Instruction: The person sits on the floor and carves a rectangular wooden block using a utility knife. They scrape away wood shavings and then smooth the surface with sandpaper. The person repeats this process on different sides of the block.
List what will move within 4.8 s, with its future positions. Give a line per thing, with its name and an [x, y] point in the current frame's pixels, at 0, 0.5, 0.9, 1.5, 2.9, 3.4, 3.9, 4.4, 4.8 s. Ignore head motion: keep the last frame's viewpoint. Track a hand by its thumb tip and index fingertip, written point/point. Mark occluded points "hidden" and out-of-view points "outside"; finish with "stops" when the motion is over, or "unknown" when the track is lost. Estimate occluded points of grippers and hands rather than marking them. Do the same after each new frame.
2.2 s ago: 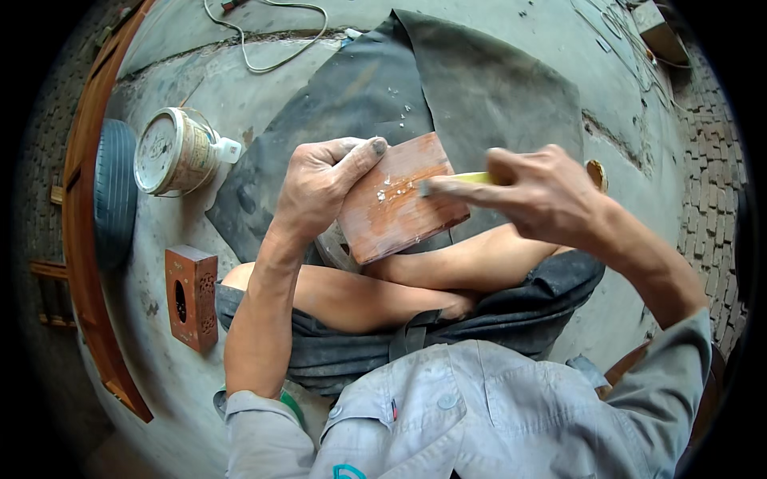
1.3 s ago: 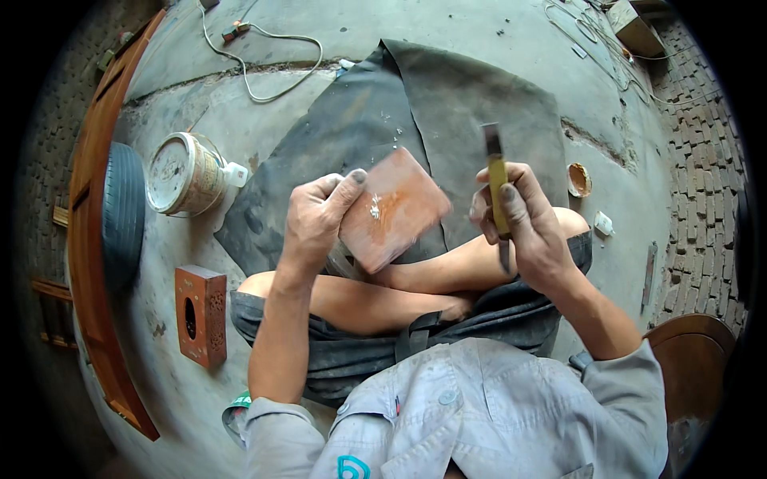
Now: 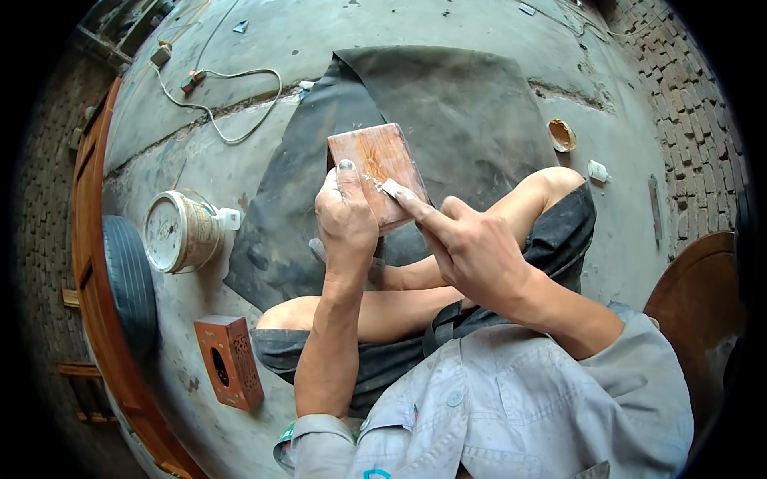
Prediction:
carved wooden tissue box: [376, 176] [379, 174] [380, 172] [382, 172] [368, 175] [362, 175] [369, 175] [373, 173] [406, 177]
yellow utility knife: [413, 204] [408, 200] [403, 179] [399, 170] [398, 188] [386, 176] [408, 200] [402, 172] [460, 164]
left hand: [340, 162]/[366, 172] [348, 157]/[375, 173] [350, 157]/[375, 171] [357, 158]/[375, 173] [338, 160]/[362, 169] [335, 158]/[361, 168] [334, 162]/[360, 171] [340, 158]/[363, 167] [421, 141]/[412, 150]
right hand: [427, 228]/[401, 186] [431, 229]/[402, 181] [424, 208]/[395, 161] [415, 207]/[392, 163] [421, 215]/[395, 177] [412, 214]/[387, 171] [429, 225]/[398, 188] [424, 205]/[395, 173] [472, 177]/[446, 153]

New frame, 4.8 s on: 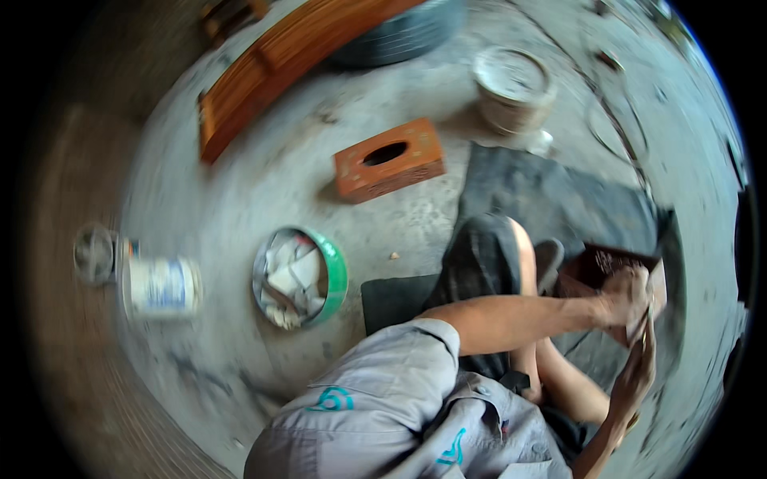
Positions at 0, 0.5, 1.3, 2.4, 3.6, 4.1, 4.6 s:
carved wooden tissue box: [614, 287] [613, 276] [603, 266] [603, 266] [611, 259] [592, 299] [599, 301]
yellow utility knife: [647, 329] [678, 329] [664, 350] [622, 357] [607, 309] [636, 350] [619, 355]
left hand: [645, 290]/[635, 284] [639, 288]/[631, 261] [340, 258]/[325, 249] [276, 291]/[265, 284] [617, 233]/[614, 231] [644, 289]/[622, 280] [654, 276]/[620, 266]
right hand: [642, 342]/[650, 316] [674, 332]/[676, 316] [661, 345]/[665, 326] [617, 352]/[619, 341] [609, 317]/[613, 286] [627, 370]/[641, 332] [602, 374]/[617, 332]

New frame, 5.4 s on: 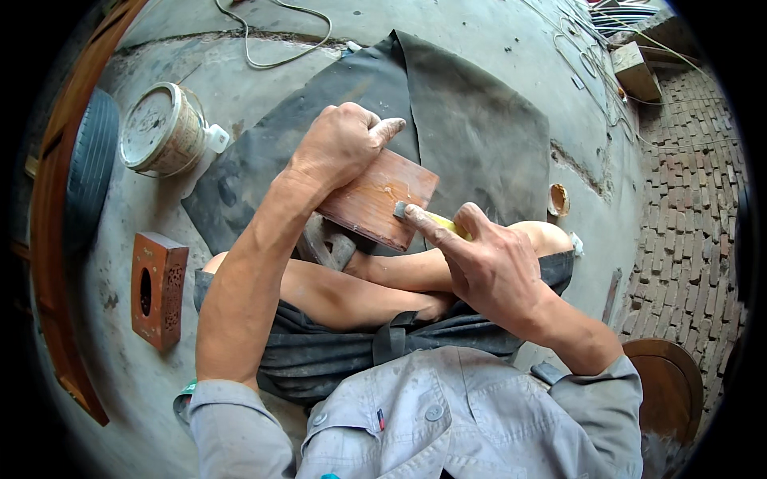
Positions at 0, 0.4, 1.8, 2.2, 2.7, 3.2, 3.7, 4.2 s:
yellow utility knife: [441, 222] [446, 227] [436, 211] [429, 210] [458, 229] [448, 218] [429, 205] [431, 203]
right hand: [441, 274]/[417, 213] [443, 279]/[420, 214] [448, 256]/[415, 207] [441, 253]/[405, 205] [457, 262]/[428, 212] [449, 251]/[414, 206] [442, 240]/[407, 198] [432, 252]/[410, 200]

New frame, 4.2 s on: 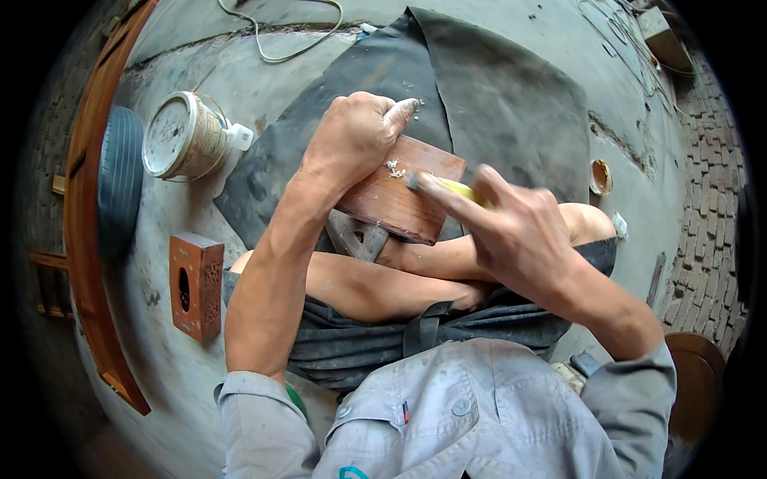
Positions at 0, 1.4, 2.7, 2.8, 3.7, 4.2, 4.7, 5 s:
yellow utility knife: [457, 190] [460, 187] [471, 198] [464, 192] [453, 184] [457, 183] [465, 198] [460, 193]
right hand: [461, 243]/[432, 190] [461, 239]/[440, 188] [467, 235]/[445, 184] [468, 236]/[447, 184] [469, 222]/[433, 181] [470, 219]/[434, 175] [469, 232]/[434, 184] [464, 235]/[433, 185]

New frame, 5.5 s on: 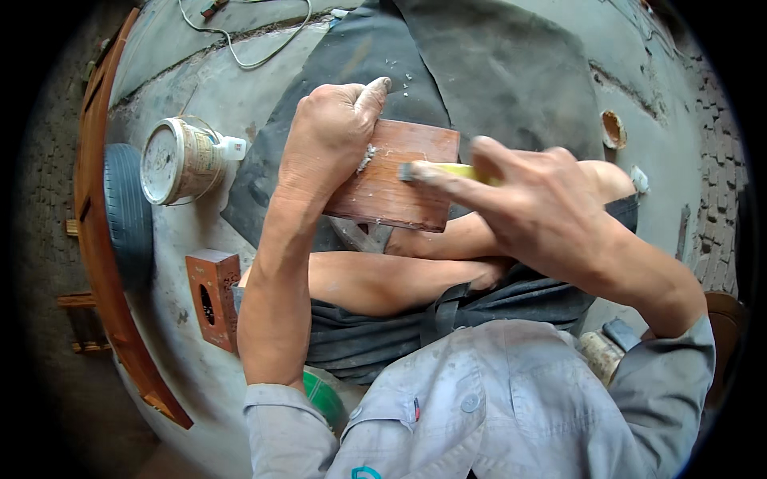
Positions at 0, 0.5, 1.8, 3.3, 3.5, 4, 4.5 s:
carved wooden tissue box: [394, 175] [396, 172] [405, 176] [361, 130] [360, 135] [350, 144] [346, 137]
yellow utility knife: [453, 172] [474, 190] [484, 186] [481, 166] [471, 160] [458, 158] [448, 132]
left hand: [388, 83]/[365, 121] [386, 80]/[363, 119] [391, 78]/[367, 118] [338, 113]/[355, 129] [321, 121]/[346, 118] [317, 153]/[330, 143] [382, 164]/[356, 151]
right hand: [473, 216]/[428, 171] [500, 240]/[446, 179] [494, 231]/[457, 182] [485, 184]/[468, 118] [494, 188]/[459, 124] [477, 183]/[432, 137] [476, 161]/[407, 123]

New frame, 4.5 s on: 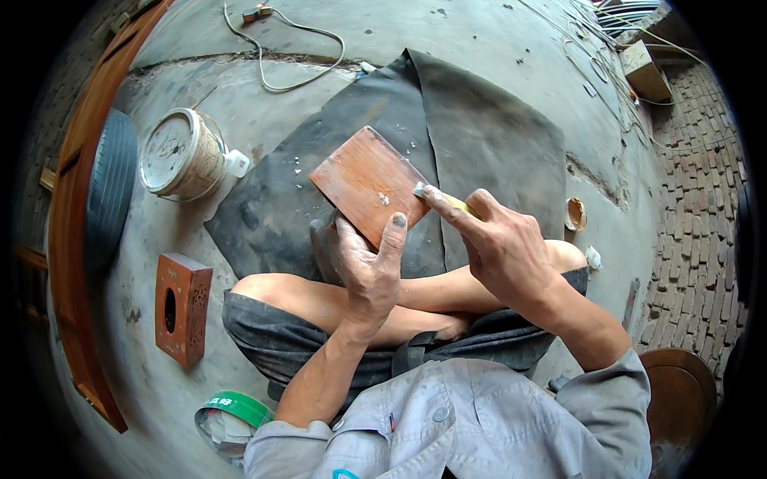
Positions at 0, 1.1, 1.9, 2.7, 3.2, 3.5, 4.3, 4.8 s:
yellow utility knife: [454, 204] [444, 204] [427, 196] [406, 181] [434, 206] [460, 206] [433, 187] [440, 203]
left hand: [396, 217]/[372, 201] [414, 222]/[404, 206] [417, 222]/[407, 207] [422, 222]/[409, 205] [421, 217]/[410, 204] [421, 216]/[413, 199] [422, 216]/[412, 204] [416, 213]/[408, 200]
right hand: [468, 229]/[427, 190] [463, 227]/[410, 198] [452, 227]/[406, 196] [428, 209]/[385, 180] [453, 229]/[415, 195] [470, 224]/[421, 188] [455, 217]/[409, 183] [459, 231]/[414, 196]

